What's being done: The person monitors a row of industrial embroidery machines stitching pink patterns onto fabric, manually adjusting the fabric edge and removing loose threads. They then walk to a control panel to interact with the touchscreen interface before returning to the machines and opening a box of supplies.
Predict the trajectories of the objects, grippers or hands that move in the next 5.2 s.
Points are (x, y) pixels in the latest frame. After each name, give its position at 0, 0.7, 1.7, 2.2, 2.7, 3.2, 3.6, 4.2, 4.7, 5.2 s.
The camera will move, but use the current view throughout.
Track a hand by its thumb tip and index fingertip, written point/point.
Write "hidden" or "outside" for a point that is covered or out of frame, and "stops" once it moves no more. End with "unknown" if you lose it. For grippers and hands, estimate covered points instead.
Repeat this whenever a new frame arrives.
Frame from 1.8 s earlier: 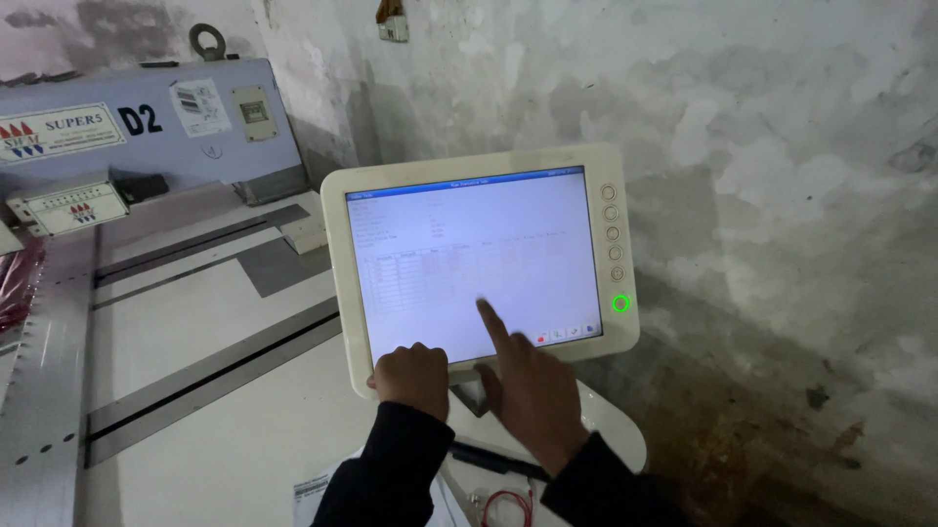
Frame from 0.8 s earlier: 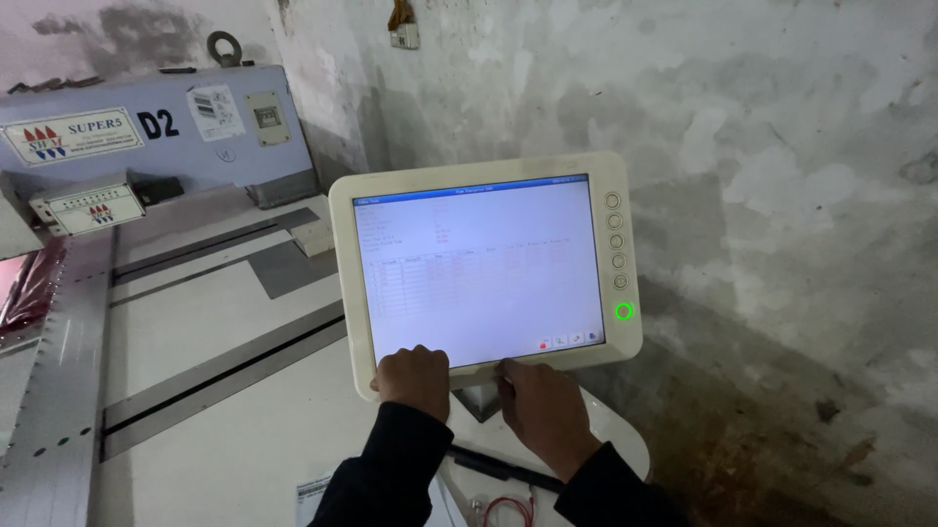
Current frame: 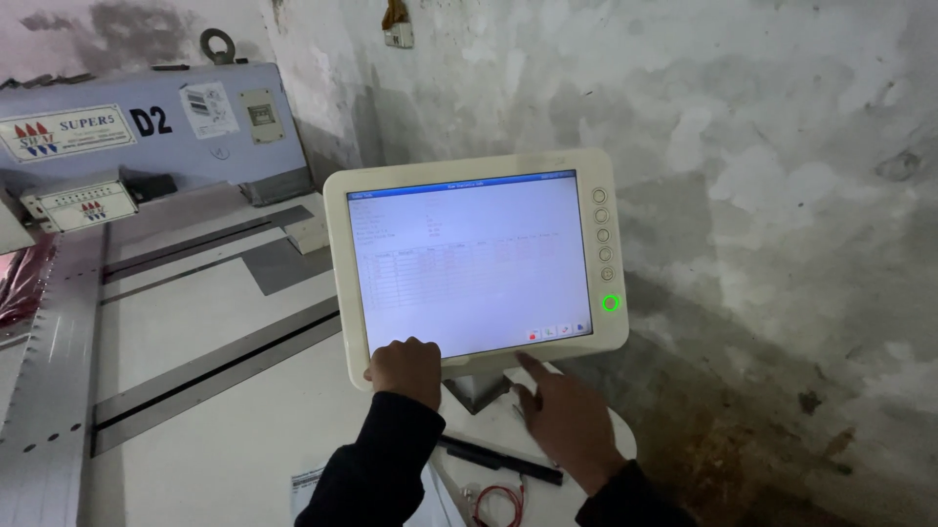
left hand: (405, 389)/(407, 380) (393, 393)/(414, 390) (393, 387)/(409, 382) (400, 377)/(409, 369) (395, 386)/(409, 379) (397, 382)/(415, 386) (403, 376)/(410, 381) (416, 385)/(395, 396) (387, 416)/(354, 406) outside
right hand: (518, 387)/(521, 349) (580, 369)/(586, 329) (563, 361)/(562, 343) (561, 353)/(564, 345) (544, 352)/(547, 364) (544, 356)/(547, 366) (542, 373)/(545, 347) (557, 360)/(560, 314) (495, 388)/(493, 338) outside

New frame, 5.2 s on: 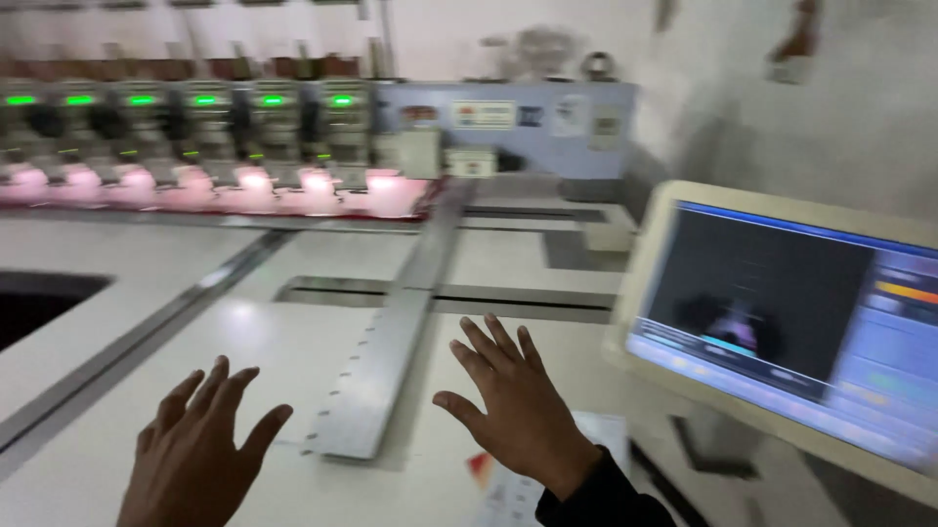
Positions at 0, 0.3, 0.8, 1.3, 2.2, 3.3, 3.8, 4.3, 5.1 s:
left hand: (286, 414)/(256, 372) (20, 478)/outside outside outside outside outside outside outside outside
right hand: (436, 397)/(453, 347) (214, 409)/(241, 362) outside outside outside outside outside outside outside

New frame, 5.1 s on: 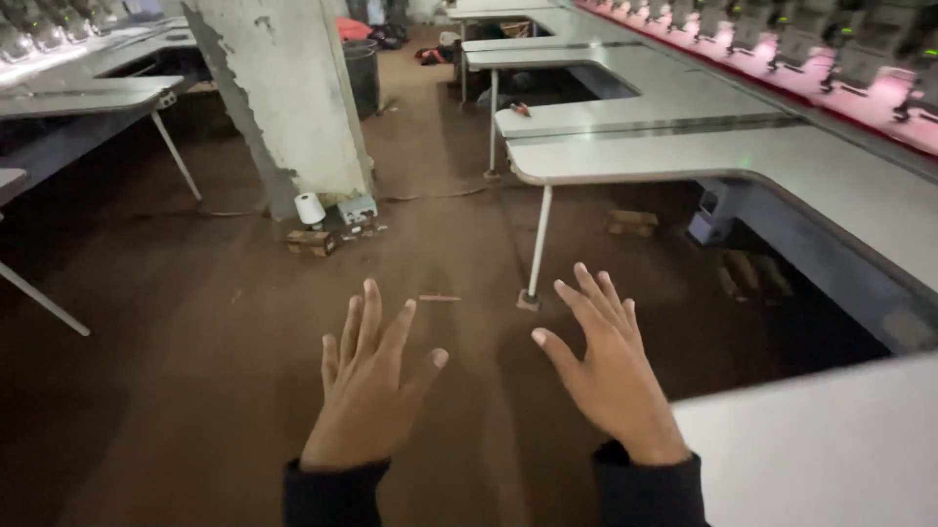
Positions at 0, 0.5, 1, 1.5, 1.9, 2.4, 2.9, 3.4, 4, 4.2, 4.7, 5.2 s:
left hand: (440, 361)/(410, 308) (439, 168)/(429, 147) (439, 95)/(439, 91) (430, 51)/(428, 44) (422, 34)/(418, 28) (420, 11)/(418, 7) outside outside outside outside outside outside
right hand: (540, 342)/(557, 291) (496, 164)/(501, 143) (480, 94)/(484, 90) (468, 51)/(472, 45) (444, 35)/(449, 27) (436, 13)/(440, 6) (437, 4)/outside outside outside outside outside outside

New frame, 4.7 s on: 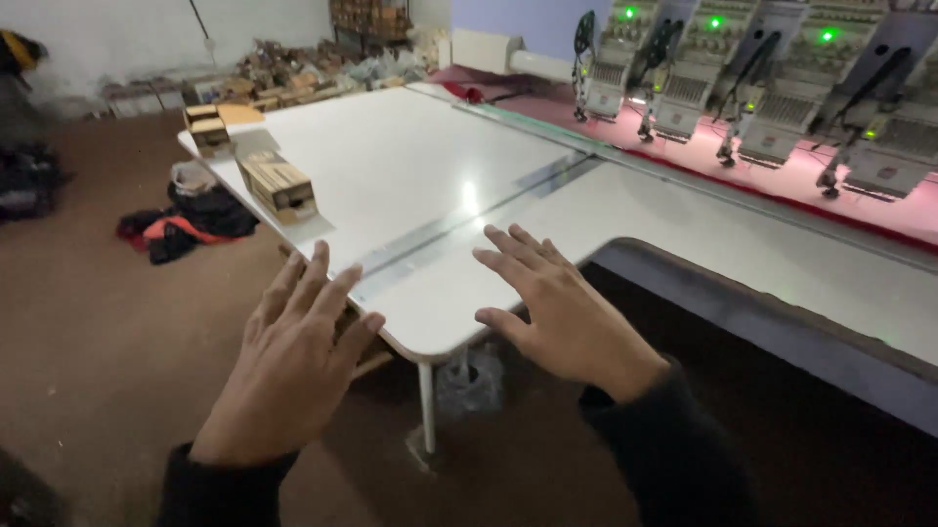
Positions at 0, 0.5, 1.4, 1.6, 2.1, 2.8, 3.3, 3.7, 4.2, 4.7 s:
black and tan printed cardboard thread box: (277, 186) (277, 186) (277, 186) (277, 181) (293, 199) (313, 197) (311, 185) (310, 187) (305, 186) (313, 188)
left hand: (380, 314)/(359, 260) (233, 212)/(232, 181) (197, 158)/(204, 136) (203, 180)/(210, 160) (226, 178)/(238, 168) (272, 165)/(283, 159) (260, 150)/(269, 145) (256, 151)/(263, 152) (253, 146)/(256, 126) (257, 166)/(257, 152)
right hand: (482, 314)/(474, 245) (317, 212)/(321, 170) (246, 185)/(251, 165) (247, 177)/(257, 167) (276, 193)/(290, 181) (282, 162)/(297, 156) (295, 147)/(297, 147) (295, 158)/(291, 151) (288, 149)/(294, 144) (326, 131)/(322, 127)

